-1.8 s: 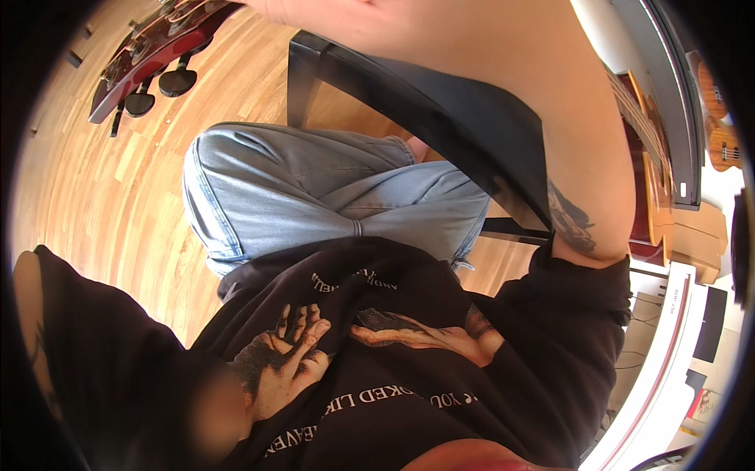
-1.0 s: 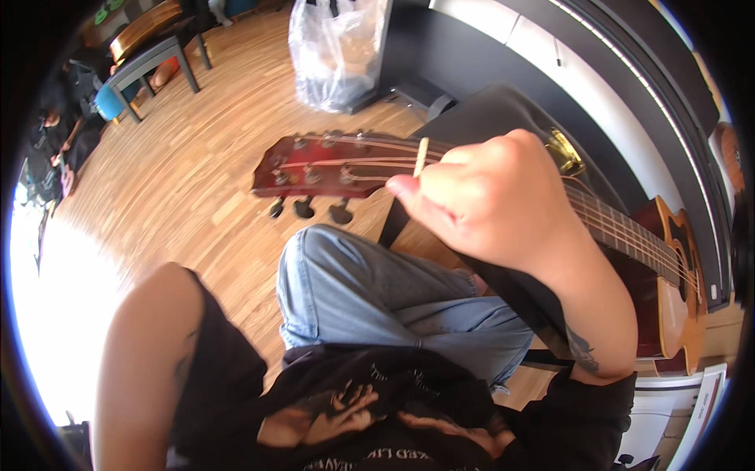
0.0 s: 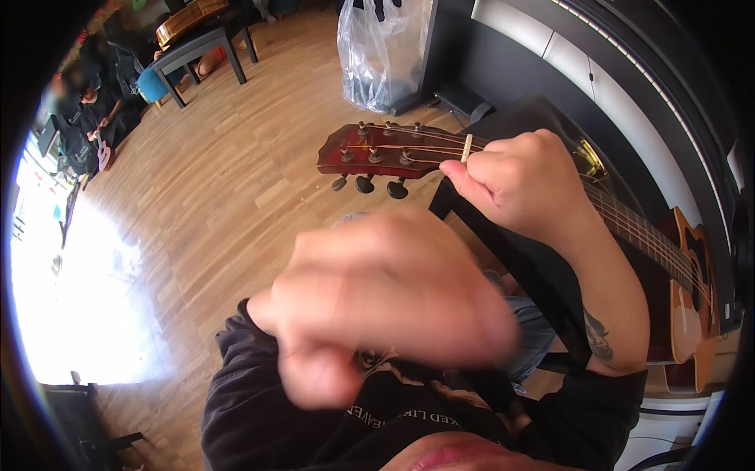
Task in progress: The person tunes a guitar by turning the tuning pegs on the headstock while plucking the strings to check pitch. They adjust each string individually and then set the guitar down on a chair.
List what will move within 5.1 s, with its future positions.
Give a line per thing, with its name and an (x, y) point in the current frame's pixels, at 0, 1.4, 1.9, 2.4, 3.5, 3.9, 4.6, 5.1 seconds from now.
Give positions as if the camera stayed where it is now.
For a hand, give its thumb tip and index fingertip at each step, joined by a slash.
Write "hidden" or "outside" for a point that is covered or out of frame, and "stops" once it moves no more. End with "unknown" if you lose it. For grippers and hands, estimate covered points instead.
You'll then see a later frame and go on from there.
left hand: (428, 267)/(423, 225) (407, 194)/(396, 180) (392, 198)/(398, 173) (406, 194)/(392, 177) (402, 192)/(401, 176) (384, 199)/(403, 181) (410, 196)/(397, 181) (407, 196)/(415, 191)
right hand: (450, 171)/(489, 186) (447, 165)/(495, 183) (446, 162)/(497, 179) (447, 162)/(499, 178) (451, 153)/(495, 174) (454, 132)/(507, 161) (460, 145)/(509, 171) (460, 146)/(502, 167)

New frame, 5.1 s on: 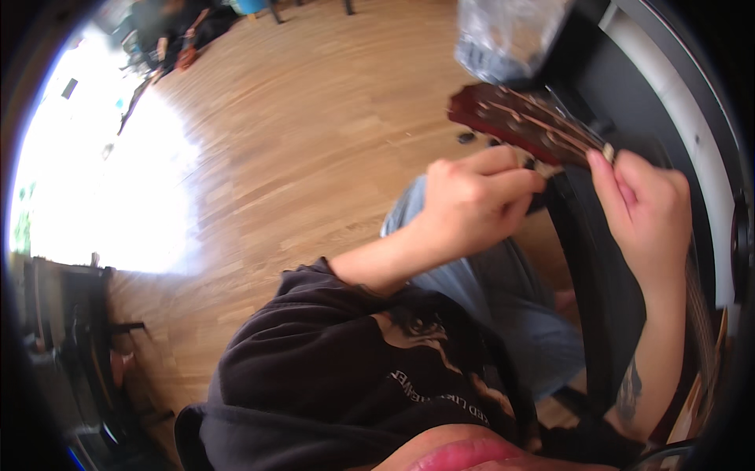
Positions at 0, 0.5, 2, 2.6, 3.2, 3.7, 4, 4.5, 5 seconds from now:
left hand: (520, 180)/(532, 179) (525, 173)/(534, 161) (509, 183)/(527, 173) (498, 175)/(524, 168) (515, 182)/(521, 169) (509, 180)/(520, 166) (519, 174)/(520, 164) (520, 181)/(530, 171) (518, 177)/(524, 173)
right hand: (595, 153)/(625, 193) (591, 153)/(627, 193) (591, 176)/(626, 219) (591, 173)/(626, 219) (588, 172)/(624, 215) (586, 171)/(621, 211) stops

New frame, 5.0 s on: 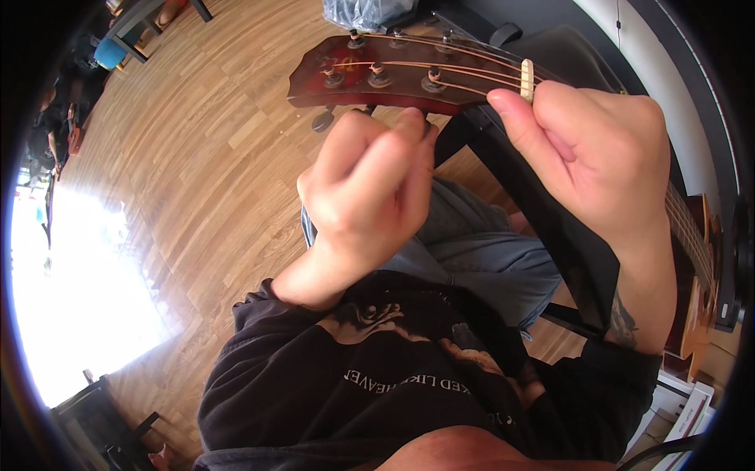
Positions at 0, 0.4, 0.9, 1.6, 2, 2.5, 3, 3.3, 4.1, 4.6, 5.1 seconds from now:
left hand: (415, 134)/(420, 127) (427, 140)/(405, 124) (426, 145)/(404, 119) (414, 140)/(399, 121) (420, 159)/(423, 152) (412, 147)/(429, 129) (408, 157)/(434, 147) (410, 138)/(421, 129) (431, 151)/(413, 118) (422, 131)/(420, 112) (417, 133)/(410, 105)
right hand: (501, 98)/(564, 140) (502, 97)/(565, 139) (496, 100)/(556, 137) (497, 101)/(560, 139) (498, 105)/(559, 141) (498, 104)/(556, 138) stops

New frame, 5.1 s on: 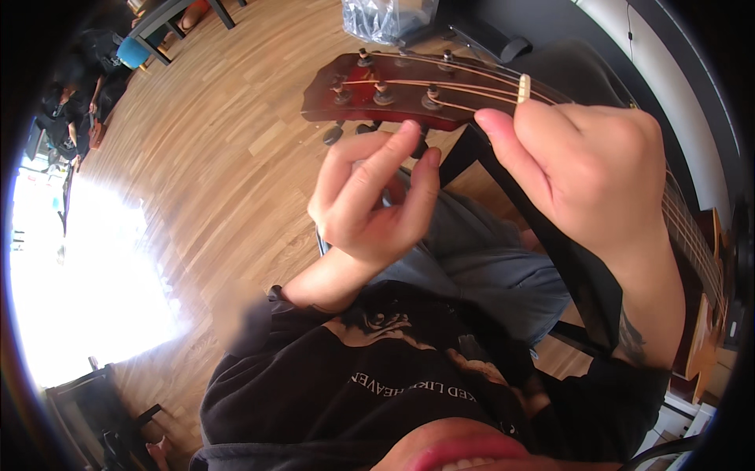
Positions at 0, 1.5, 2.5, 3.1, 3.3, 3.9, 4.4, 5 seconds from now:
left hand: (426, 149)/(417, 123) (415, 179)/(439, 176) (414, 147)/(395, 147) (426, 155)/(409, 130) (428, 151)/(409, 130) (426, 154)/(419, 130) (432, 152)/(418, 133) (425, 156)/(426, 136)

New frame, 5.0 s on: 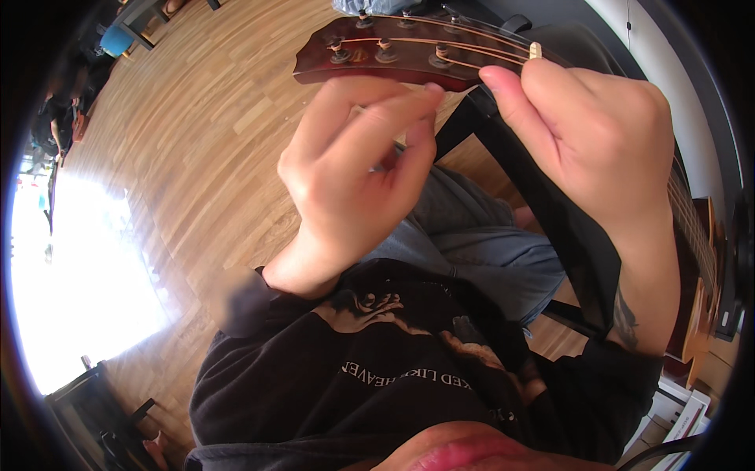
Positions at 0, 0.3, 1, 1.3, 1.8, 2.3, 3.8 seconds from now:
left hand: (424, 120)/(427, 98) (429, 117)/(407, 83) (449, 121)/(407, 74) (438, 115)/(417, 92) (424, 118)/(409, 88) (441, 121)/(431, 89) (433, 115)/(397, 113)
right hand: (489, 79)/(551, 109) (494, 80)/(552, 111) (505, 81)/(562, 116) (499, 81)/(556, 113) stops

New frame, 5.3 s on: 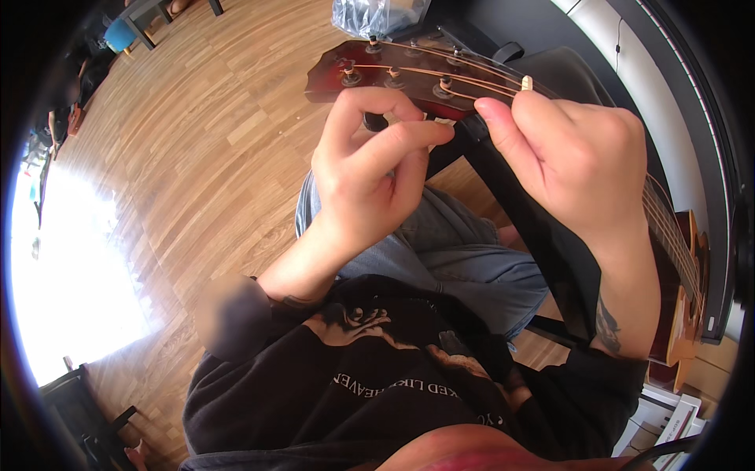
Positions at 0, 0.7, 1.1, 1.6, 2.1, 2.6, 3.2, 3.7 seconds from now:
left hand: (424, 134)/(438, 123) (429, 153)/(456, 145) (434, 140)/(404, 134) (418, 161)/(441, 151) (419, 137)/(432, 126) (391, 133)/(421, 128) (414, 134)/(437, 130) (431, 134)/(436, 119)

